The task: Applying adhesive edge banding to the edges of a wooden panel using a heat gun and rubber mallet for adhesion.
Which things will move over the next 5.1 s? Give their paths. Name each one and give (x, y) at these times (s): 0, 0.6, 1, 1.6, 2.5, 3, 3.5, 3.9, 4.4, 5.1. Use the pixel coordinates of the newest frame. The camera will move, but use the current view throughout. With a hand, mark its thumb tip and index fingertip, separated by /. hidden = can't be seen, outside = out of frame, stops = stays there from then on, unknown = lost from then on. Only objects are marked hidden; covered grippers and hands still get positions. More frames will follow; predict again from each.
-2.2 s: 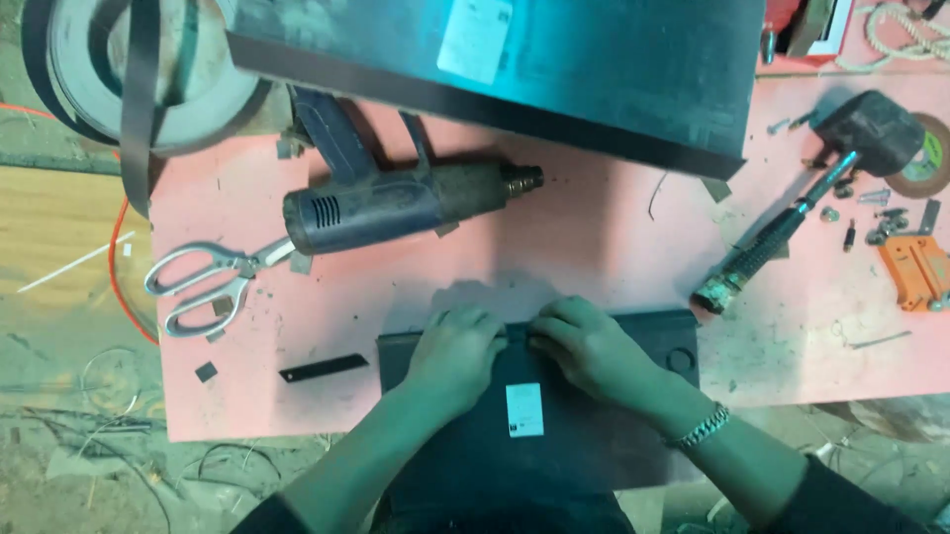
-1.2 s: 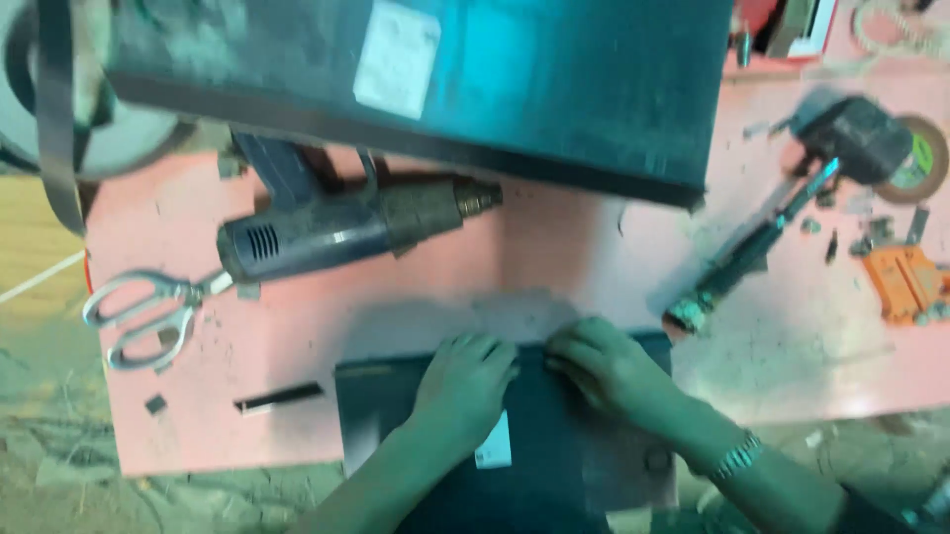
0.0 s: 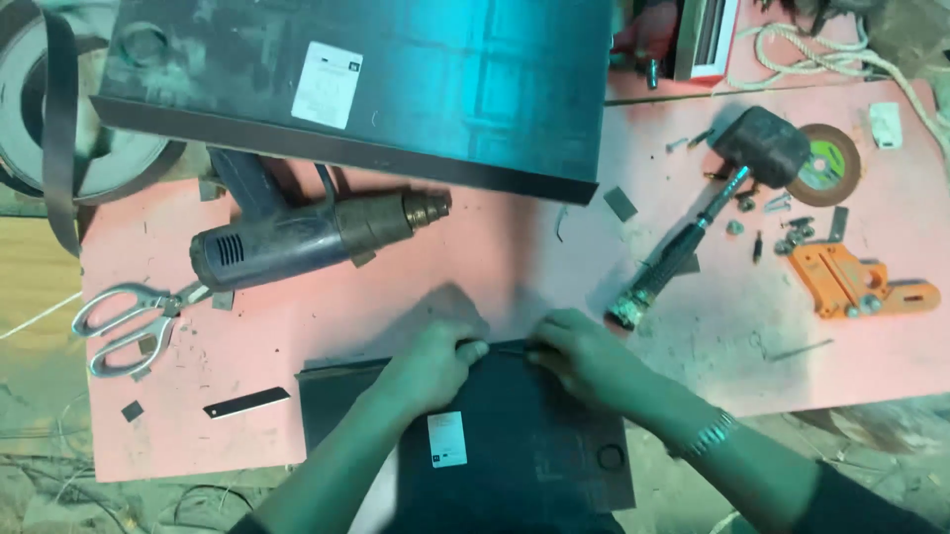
dark panel with white label: (466, 439) (465, 420) (461, 419) (471, 429) (464, 426) (462, 428) (454, 420) (445, 418) stops
left hand: (485, 337)/(487, 343) (525, 330)/(521, 338) (526, 330)/(519, 333) (538, 348)/(532, 342) (570, 341)/(563, 350) (573, 339)/(567, 337) (512, 329)/(498, 328) (501, 324)/(490, 316) (477, 335)/(467, 330) (465, 392)/(457, 347)
right hand: (527, 345)/(527, 337) (536, 334)/(533, 330) (548, 330)/(536, 333) (571, 342)/(569, 333) (583, 339)/(584, 343) (588, 324)/(599, 334) (531, 340)/(534, 328) (519, 332)/(529, 328) (518, 341)/(524, 330) (480, 376)/(478, 346)

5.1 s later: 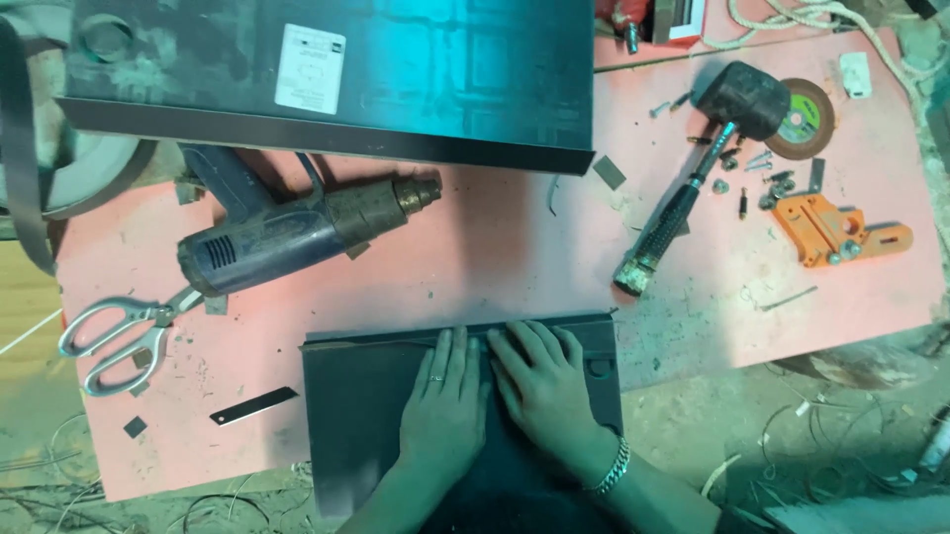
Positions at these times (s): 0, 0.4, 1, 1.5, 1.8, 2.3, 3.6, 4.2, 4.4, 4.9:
dark panel with white label: (466, 414) (458, 417) (452, 426) (442, 415) (434, 416) (434, 421) (438, 427) (426, 421) (441, 412) (458, 407)
thin strip of excess edge banding: (475, 335) (450, 374) (426, 412) (476, 452) (475, 405) hidden hidden (447, 448) (657, 454) hidden
left hand: (485, 380)/(473, 337) (401, 368)/(398, 339) (390, 381)/(402, 352) (362, 382)/(347, 341) (354, 398)/(351, 354) (368, 394)/(362, 353) (385, 441)/(388, 441) (362, 355)/(359, 333) (402, 326)/(394, 326) (379, 348)/(382, 346)
right hand: (499, 363)/(495, 334) (492, 387)/(476, 375) (444, 439)/(435, 429) (383, 377)/(364, 348) (369, 387)/(359, 362) (377, 390)/(376, 362) (386, 392)/(360, 365) (510, 438)/(492, 420) (675, 467)/(667, 441) (656, 454)/(655, 453)

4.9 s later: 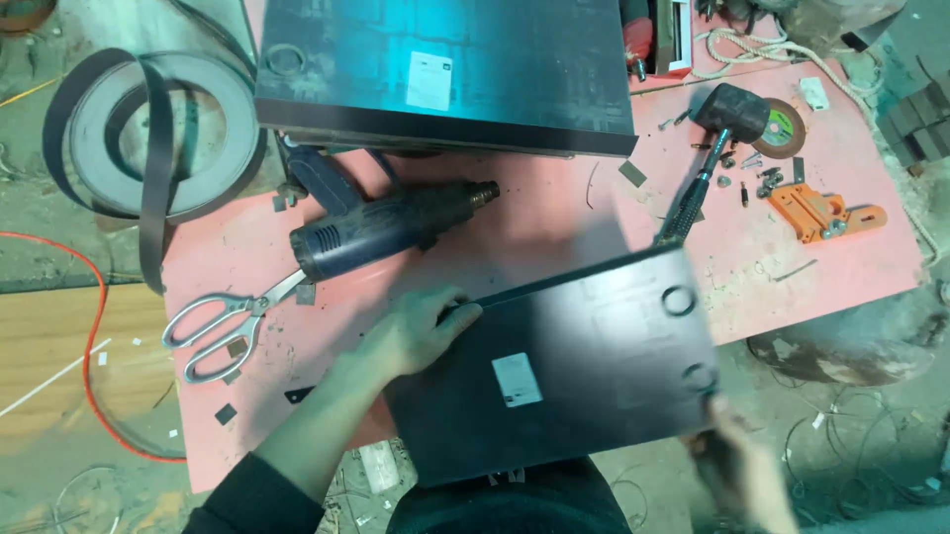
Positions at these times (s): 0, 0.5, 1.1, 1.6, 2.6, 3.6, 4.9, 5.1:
black utility knife blade: (301, 395) (301, 395) (301, 395) (345, 399) (406, 489) hidden hidden hidden
left hand: (479, 312)/(473, 319) (544, 454)/(518, 419) (459, 467)/(472, 488) (349, 410)/(340, 391) (425, 497)/(392, 498) (444, 476)/(440, 476) (422, 496)/(419, 503) (424, 485)/(419, 487)
right hand: (719, 404)/(717, 406) (416, 274)/(408, 249) (515, 357)/(487, 323) (513, 358)/(484, 323) (483, 403)/(443, 376) (480, 395)/(443, 377) stops

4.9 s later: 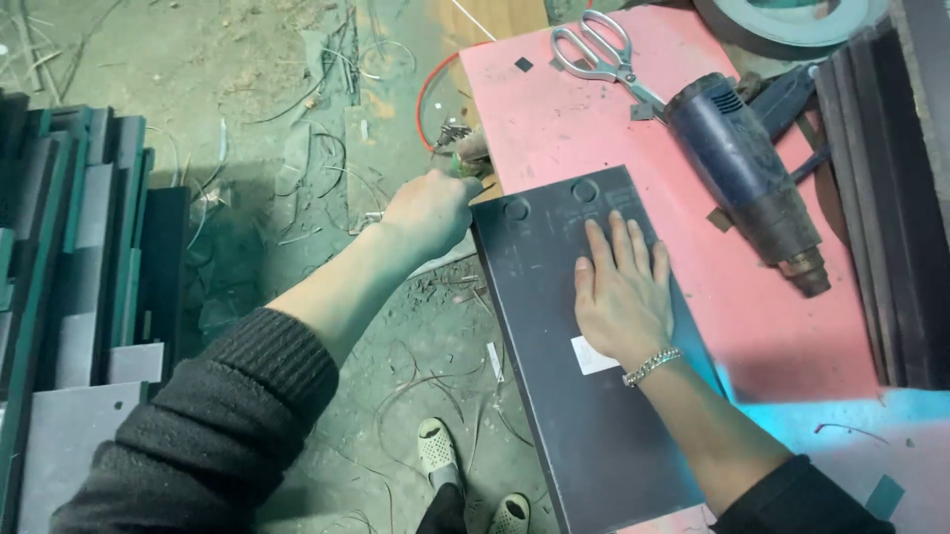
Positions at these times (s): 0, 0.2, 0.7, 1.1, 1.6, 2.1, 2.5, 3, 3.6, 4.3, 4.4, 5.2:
black utility knife blade: hidden hidden hidden hidden hidden hidden hidden (445, 399) (471, 254) (476, 184) (477, 182) (482, 191)
left hand: (462, 214)/(455, 212) (470, 218)/(466, 215) (488, 362)/(496, 362) unknown
right hand: (584, 255)/(591, 224) (585, 253)/(591, 223) (585, 252)/(591, 222) (582, 250)/(591, 219) (584, 254)/(591, 224) (585, 256)/(592, 224) (581, 260)/(589, 221) (508, 345)/(495, 304) (500, 265)/(496, 249) (494, 185)/(492, 181) (494, 184)/(492, 181) (499, 192)/(498, 187)

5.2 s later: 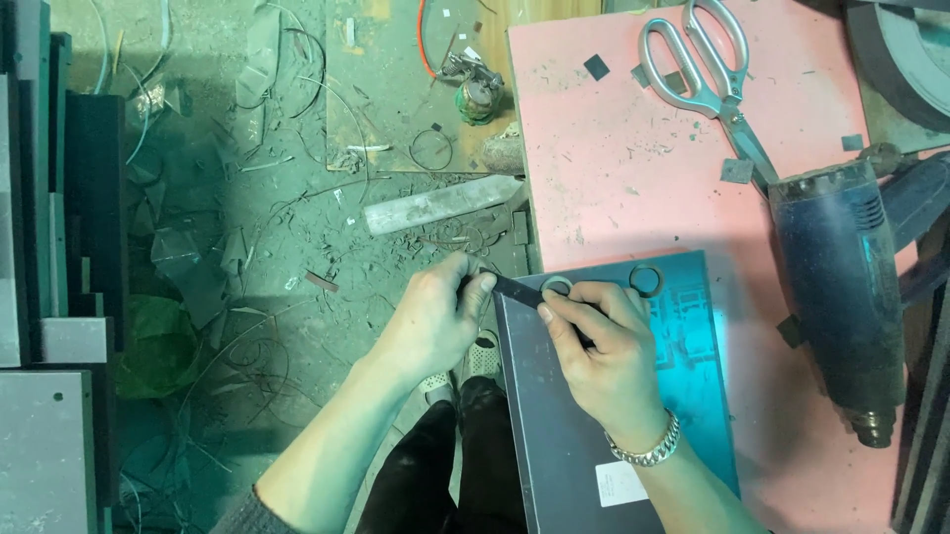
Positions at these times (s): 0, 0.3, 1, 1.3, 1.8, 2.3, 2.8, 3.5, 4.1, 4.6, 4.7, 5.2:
dark panel with white label: (623, 460) (625, 461) (623, 457) (622, 459) (623, 457) (628, 460) (621, 453) (619, 449) (619, 442) (620, 443) (617, 438) (613, 398)
black utility knife blade: (524, 294) (524, 306) (530, 305) (532, 317) (534, 333) (536, 346) (530, 324) (528, 340) (530, 335) (535, 385) (534, 398) (528, 347)
left hand: (492, 280)/(486, 294) (485, 303)/(483, 319) (492, 298)/(479, 321) (492, 322)/(476, 348) (498, 350)/(496, 363) (493, 362)/(494, 374) (493, 336)/(501, 338) (496, 348)/(495, 358) (500, 343)/(499, 354) (508, 402)/(508, 410) (507, 417)/(505, 422) (497, 354)/(490, 364)
right hand: (547, 306)/(547, 299) (548, 312)/(548, 308) (561, 319)/(558, 298) (562, 323)/(553, 303) (565, 334)/(551, 317) (564, 348)/(555, 333) (556, 324)/(547, 310) (555, 351)/(547, 333) (557, 336)/(547, 324) (558, 384)/(545, 370) (558, 398)/(546, 386) (553, 345)/(544, 340)

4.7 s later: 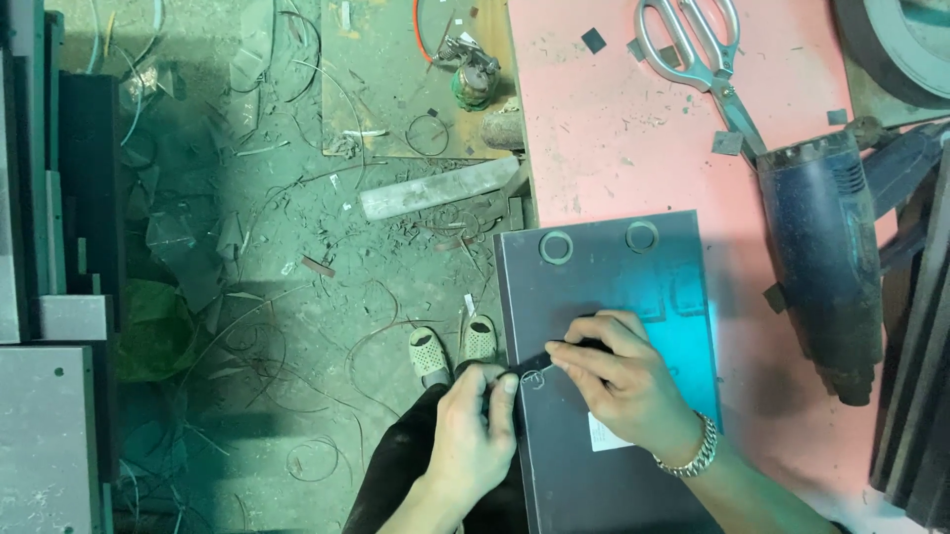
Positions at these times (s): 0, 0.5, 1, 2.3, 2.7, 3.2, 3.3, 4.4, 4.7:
dark panel with white label: (615, 408) (615, 375) (628, 359) stops
black utility knife blade: (536, 362) (530, 313) (549, 292) (532, 360) (535, 355) (536, 387) (535, 391) (542, 414) (452, 355)
left hand: (510, 381)/(507, 387) (500, 322)/(493, 332) (518, 296)/(515, 304) (500, 373)/(496, 375) (506, 362)/(506, 360) (505, 387)/(510, 386) (505, 392)/(510, 391) (526, 439)/(520, 458) (438, 383)/(445, 391)
right hand: (558, 361)/(547, 349) (554, 309)/(546, 305) (576, 286)/(567, 282) (559, 361)/(553, 355) (566, 367)/(560, 360) (567, 392)/(561, 394) (565, 397)/(558, 398) (563, 403)/(551, 401) (553, 470)/(564, 408)

